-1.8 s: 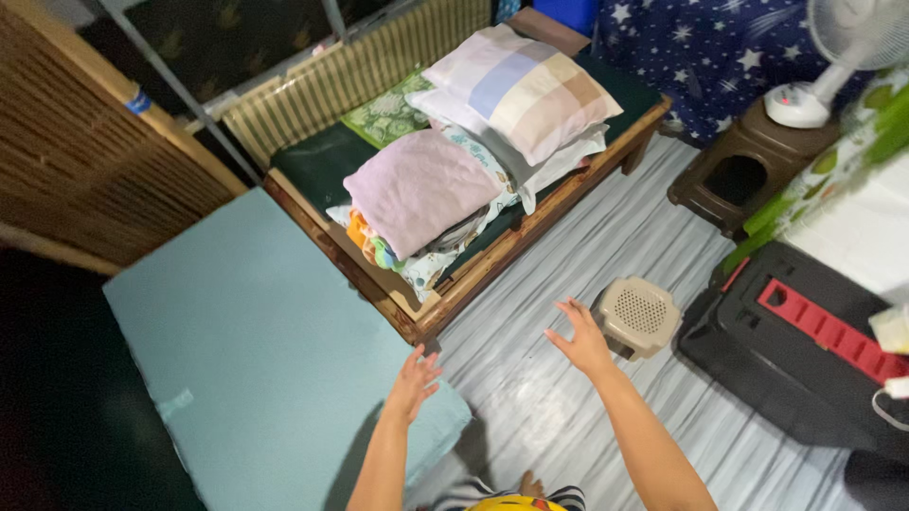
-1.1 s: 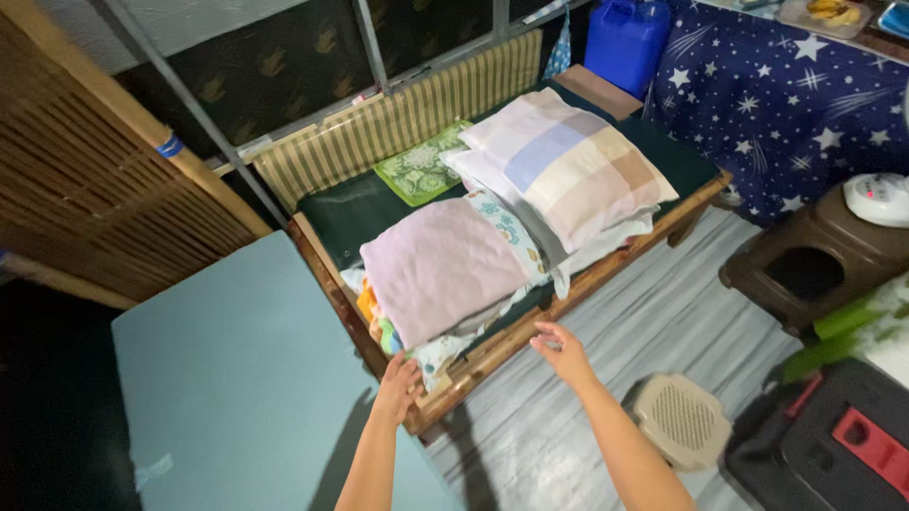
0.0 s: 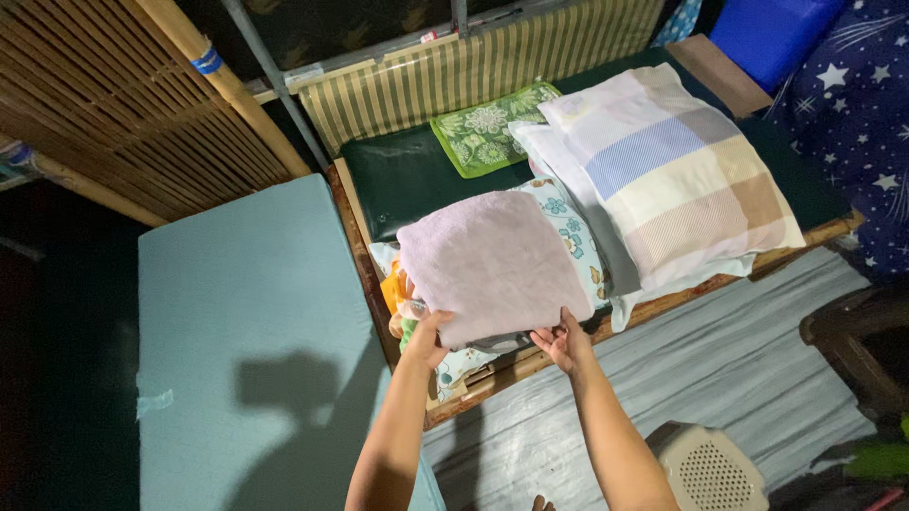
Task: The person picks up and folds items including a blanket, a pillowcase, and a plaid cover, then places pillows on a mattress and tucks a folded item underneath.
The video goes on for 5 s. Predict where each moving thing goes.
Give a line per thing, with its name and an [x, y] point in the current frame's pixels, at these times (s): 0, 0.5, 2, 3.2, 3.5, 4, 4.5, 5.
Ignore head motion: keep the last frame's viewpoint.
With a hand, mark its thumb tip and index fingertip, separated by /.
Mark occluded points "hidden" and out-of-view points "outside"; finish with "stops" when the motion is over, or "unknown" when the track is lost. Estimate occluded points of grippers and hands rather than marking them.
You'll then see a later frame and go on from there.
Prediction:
folded pink towel: [493, 265] [476, 246] [694, 504] outside outside outside outside outside
left hand: [449, 315]/[448, 298] [397, 284]/[400, 239] [579, 384]/[579, 338] outside outside outside outside outside
right hand: [564, 306]/[551, 307] [582, 253]/[568, 233] outside outside outside outside outside outside

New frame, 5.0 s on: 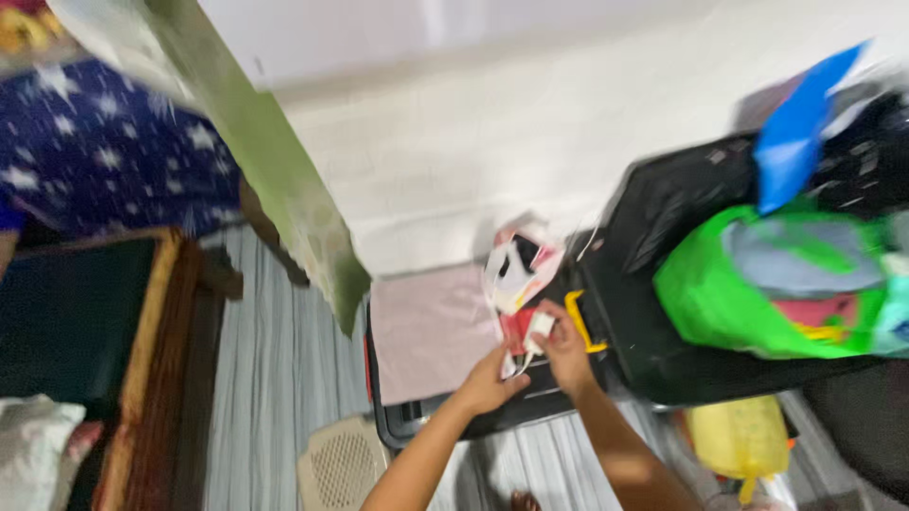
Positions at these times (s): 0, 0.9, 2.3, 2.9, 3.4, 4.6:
white charger with cable: [538, 331] [552, 470] outside outside outside outside
left hand: [522, 375]/[509, 340] [564, 494]/outside outside outside outside outside
right hand: [536, 335]/[545, 305] [611, 489]/[617, 510] outside outside outside outside

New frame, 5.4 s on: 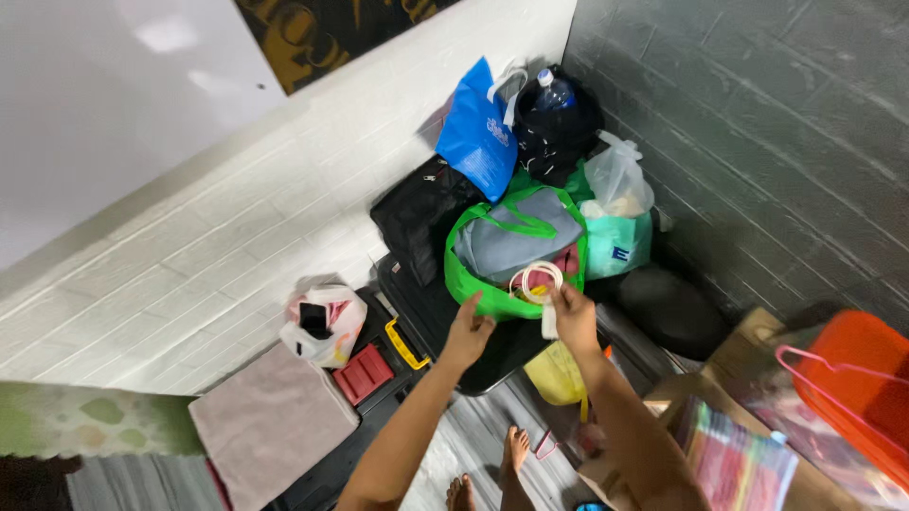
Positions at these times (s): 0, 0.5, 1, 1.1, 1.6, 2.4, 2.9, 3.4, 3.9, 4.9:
white charger with cable: [541, 291] [527, 255] hidden hidden hidden hidden hidden hidden hidden hidden
bright green tote bag: [514, 253] [540, 231] [538, 246] [539, 246] [542, 263] [527, 260] [521, 241] [507, 233] [516, 249] [516, 249]
multicolored striped pouch: [734, 461] [734, 461] [734, 461] [734, 461] [734, 461] [734, 461] [734, 461] [734, 461] [730, 429] [620, 362]
left hand: [493, 323]/[483, 295] [512, 285]/[515, 284] [509, 288]/[506, 283] [501, 279]/[494, 274] [462, 267]/[461, 251] [445, 278]/[440, 253] [513, 290]/[506, 293] [504, 289]/[503, 268] [681, 442]/[667, 394] [586, 345]/[580, 333]
right hand: [553, 292]/[552, 294] [540, 253]/[538, 250] [506, 291]/[503, 294] [528, 261]/[523, 261] [606, 215]/[599, 210] [602, 228]/[621, 221] [602, 248]/[591, 251] [641, 304]/[640, 295] [768, 429]/[786, 423] [647, 382]/[632, 360]

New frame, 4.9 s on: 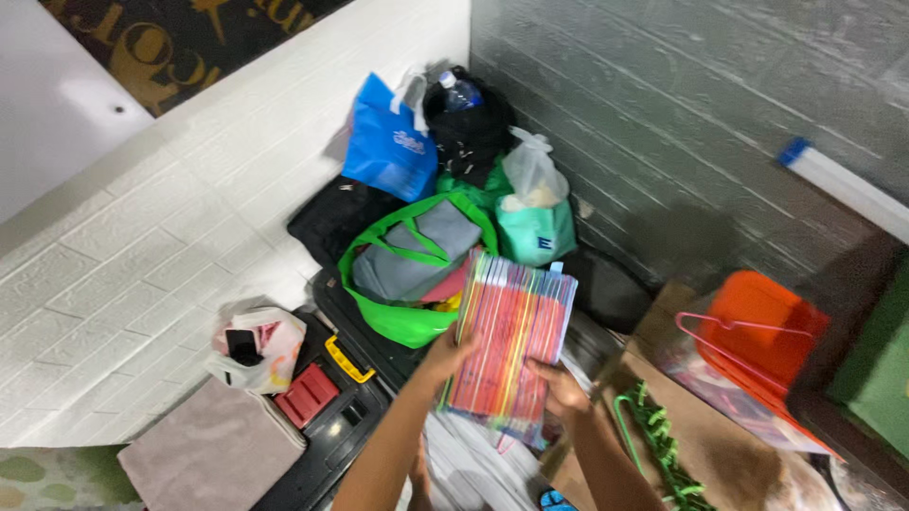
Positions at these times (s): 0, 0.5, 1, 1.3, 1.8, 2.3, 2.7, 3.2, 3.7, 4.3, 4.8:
bright green tote bag: [413, 267] [413, 267] [400, 230] [419, 230] [418, 259] [418, 259] [418, 259] [418, 259] hidden hidden hidden
multicolored striped pouch: [508, 348] [460, 292] [445, 270] [422, 241] [417, 240] [412, 231] [412, 231] [412, 231] hidden hidden hidden
left hand: [476, 336]/[474, 326] [409, 276]/[415, 256] [372, 207]/[368, 206] [366, 179]/[362, 175] [407, 278]/[401, 245] [405, 304]/[372, 281] [304, 438]/[266, 432] outside outside outside outside
right hand: [530, 362]/[521, 344] [477, 307]/[472, 302] [460, 277]/[456, 274] [429, 249]/[431, 243] [415, 264]/[422, 259] [430, 274]/[430, 266] [379, 330]/[365, 319] outside outside outside outside

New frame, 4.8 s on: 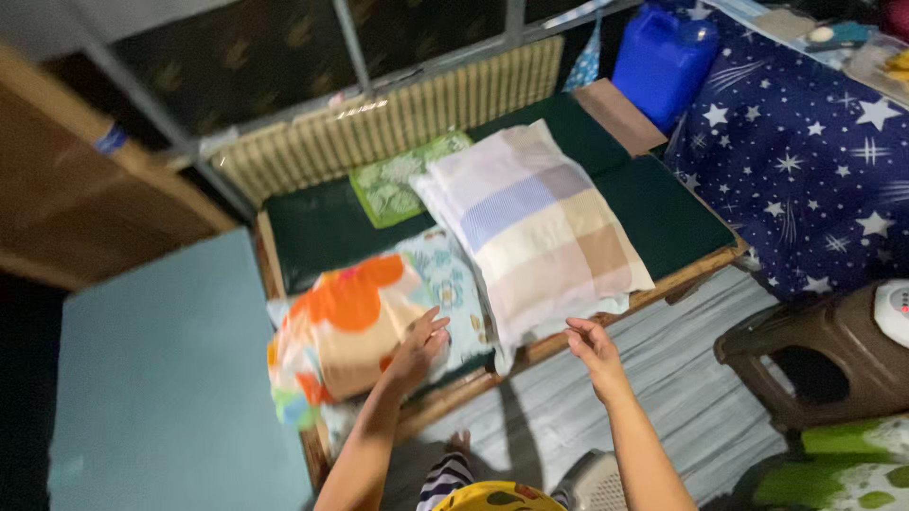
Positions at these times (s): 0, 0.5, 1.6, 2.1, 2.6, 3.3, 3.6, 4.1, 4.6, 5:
stack of pillows with plaid pillow on top: [533, 234] [533, 234] [535, 241] [534, 242] [540, 242] [518, 224] [482, 223] [398, 239] [317, 280] [289, 317]
left hand: [443, 334]/[439, 309] [450, 233]/[446, 230] [447, 213]/[432, 219] [457, 216]/[452, 214] [489, 238]/[491, 236] [454, 228]/[466, 226] [411, 247]/[426, 245] [336, 308]/[339, 294] [265, 359]/[263, 343] [237, 412]/[240, 394]
right hand: [572, 337]/[571, 320] [576, 305]/[588, 300] [598, 272]/[633, 271] [606, 275]/[643, 290] [603, 270]/[601, 276] [607, 261]/[617, 257] [586, 246]/[594, 239] [518, 227]/[525, 220] [440, 243]/[444, 227] [415, 272]/[428, 259]

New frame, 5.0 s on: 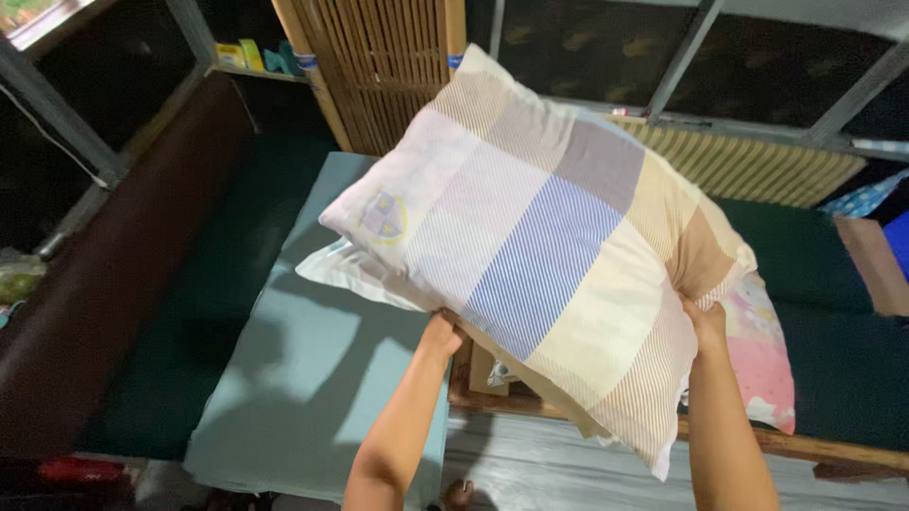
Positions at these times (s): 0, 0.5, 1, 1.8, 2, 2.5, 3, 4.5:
stack of pillows with plaid pillow on top: [540, 260] [531, 302] [476, 306] [376, 281] [370, 276] [332, 288] [344, 275] [358, 277]
left hand: [458, 300]/[462, 289] [453, 345]/[453, 328] [399, 349]/[402, 333] [308, 306]/[326, 305] [311, 304]/[327, 299] [296, 302]/[310, 300] [306, 292]/[317, 287] [309, 313]/[323, 298]
right hand: [677, 291]/[684, 288] [664, 335]/[670, 326] [617, 328]/[629, 329] [493, 315]/[514, 313] [481, 326]/[495, 315] [423, 324]/[445, 316] [417, 299]/[428, 286] [364, 343]/[358, 322]

